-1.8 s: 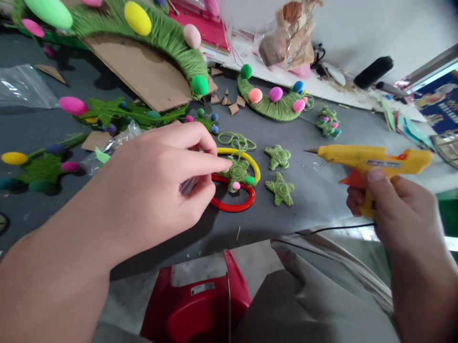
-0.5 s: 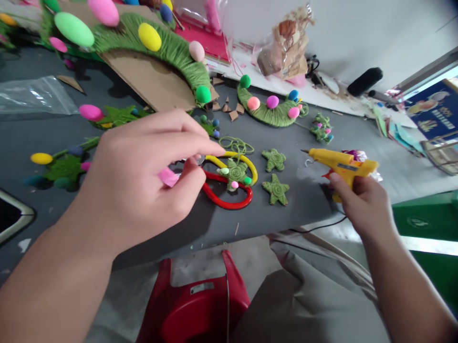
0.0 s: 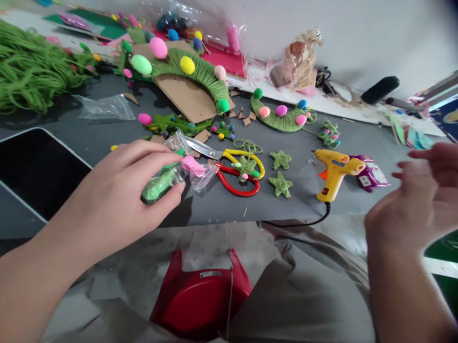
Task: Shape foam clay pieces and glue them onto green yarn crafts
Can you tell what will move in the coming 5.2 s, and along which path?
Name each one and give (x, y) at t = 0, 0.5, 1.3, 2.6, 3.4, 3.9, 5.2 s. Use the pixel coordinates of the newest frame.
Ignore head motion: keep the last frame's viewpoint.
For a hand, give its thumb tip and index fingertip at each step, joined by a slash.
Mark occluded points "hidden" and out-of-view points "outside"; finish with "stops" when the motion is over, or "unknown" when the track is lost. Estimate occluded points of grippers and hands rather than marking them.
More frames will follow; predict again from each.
bag of bright green foam clay: (177, 149) (177, 149) (177, 149) (177, 149) (177, 149) (171, 156) (171, 193)
left hand: (179, 180)/(184, 160) (173, 182)/(178, 158) (172, 185)/(172, 160) (155, 173)/(152, 144) (162, 155)/(165, 144) (177, 158)/(172, 141) (172, 199)/(154, 164)
right hand: (400, 169)/(424, 147) (216, 194)/(220, 195) (197, 185)/(202, 191) (203, 189)/(206, 196) (200, 199)/(213, 221) (194, 209)/(210, 228) (199, 194)/(203, 199)

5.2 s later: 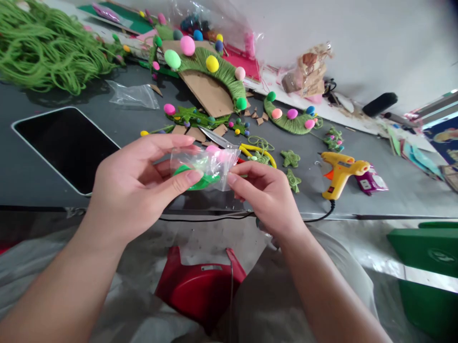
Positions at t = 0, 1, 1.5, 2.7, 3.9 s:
bag of bright green foam clay: (200, 174) (210, 171) (210, 174) (211, 178) (187, 152)
left hand: (203, 178)/(194, 144) (211, 167)/(200, 139) (222, 173)/(211, 150) (222, 193)/(219, 165) (214, 182)/(228, 161)
right hand: (226, 176)/(228, 182) (225, 184)/(233, 183) (214, 193)/(217, 180) (216, 193)/(223, 193) (234, 177)/(221, 168)

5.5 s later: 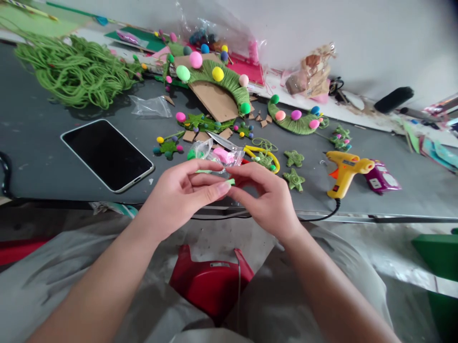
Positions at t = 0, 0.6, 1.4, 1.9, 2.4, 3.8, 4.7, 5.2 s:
left hand: (232, 185)/(226, 169) (233, 190)/(233, 166) (226, 175)/(238, 179) (230, 181)/(228, 177) (228, 189)/(232, 175) (239, 199)/(240, 173) (241, 198)/(243, 189) (241, 203)/(239, 182)
right hand: (227, 190)/(226, 171) (239, 177)/(233, 169) (236, 183)/(227, 176) (237, 184)/(228, 183) (230, 186)/(220, 176) (235, 187)/(232, 169) (235, 186)/(229, 185) (230, 189)/(228, 173)

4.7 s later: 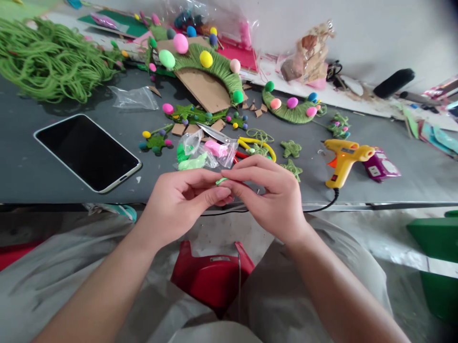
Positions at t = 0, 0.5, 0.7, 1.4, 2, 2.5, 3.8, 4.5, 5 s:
small piece of green foam clay: (222, 181) (226, 178) (220, 179) (220, 176) (221, 179) (221, 180) (225, 180) (227, 173) (228, 172)
left hand: (234, 193)/(235, 182) (233, 198)/(231, 176) (233, 194)/(229, 187) (233, 188)/(228, 190) (233, 189)/(227, 186) (236, 196)/(233, 183) (231, 187)/(230, 191) (230, 186)/(224, 185) (228, 183)/(225, 187)
right hand: (227, 180)/(219, 179) (221, 184)/(217, 166) (222, 182)/(213, 179) (223, 178)/(218, 182) (226, 180)/(216, 178) (222, 183)/(213, 176) (228, 175)/(226, 180) (237, 163)/(237, 165) (239, 161)/(238, 164)

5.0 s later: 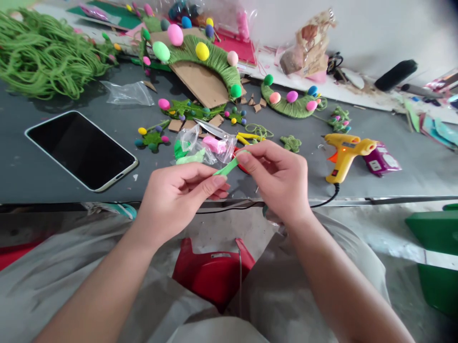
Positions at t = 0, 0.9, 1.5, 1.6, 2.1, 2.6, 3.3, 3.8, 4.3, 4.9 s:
small piece of green foam clay: (227, 169) (224, 175) (225, 171) (225, 170) (220, 176) (225, 169) (220, 175) (226, 172) (228, 176) (223, 169)
left hand: (227, 180)/(224, 184) (233, 189)/(231, 186) (229, 182)/(228, 186) (225, 178)/(226, 182) (226, 182)/(223, 188) (230, 178)/(227, 179) (233, 189)/(230, 180) (237, 205)/(235, 170) (231, 176)/(229, 174) (216, 165)/(232, 170)
right hand: (238, 157)/(237, 160) (220, 178)/(214, 177) (225, 172)/(223, 174) (233, 164)/(233, 164) (226, 169)/(226, 173) (232, 166)/(232, 162) (221, 176)/(215, 174) (217, 180)/(213, 164) (229, 179)/(217, 175) (229, 172)/(221, 169)

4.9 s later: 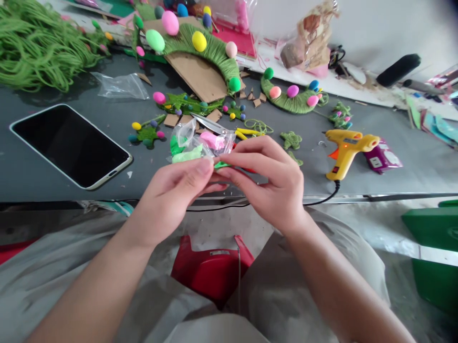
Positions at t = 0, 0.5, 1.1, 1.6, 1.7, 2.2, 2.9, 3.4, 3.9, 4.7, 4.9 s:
small piece of green foam clay: (220, 165) (221, 163) (217, 170) (218, 172) (221, 172) (221, 170) (220, 163) (235, 163) (231, 166) (226, 171) (228, 167)
left hand: (213, 161)/(230, 166) (212, 160)/(220, 168) (221, 177)/(221, 182) (226, 182)/(225, 181) (223, 180)/(223, 181) (227, 179)/(226, 182) (225, 179)/(220, 165) (230, 176)/(231, 177) (229, 177)/(232, 179) (236, 188)/(234, 176) (231, 176)/(227, 176)
right hand: (227, 168)/(219, 165) (236, 156)/(228, 158) (227, 163)/(225, 169) (219, 172)/(216, 175) (231, 162)/(232, 167) (227, 167)/(222, 172) (234, 160)/(232, 155) (246, 152)/(244, 158) (243, 155)/(240, 161) (222, 176)/(215, 168) (235, 163)/(233, 161)

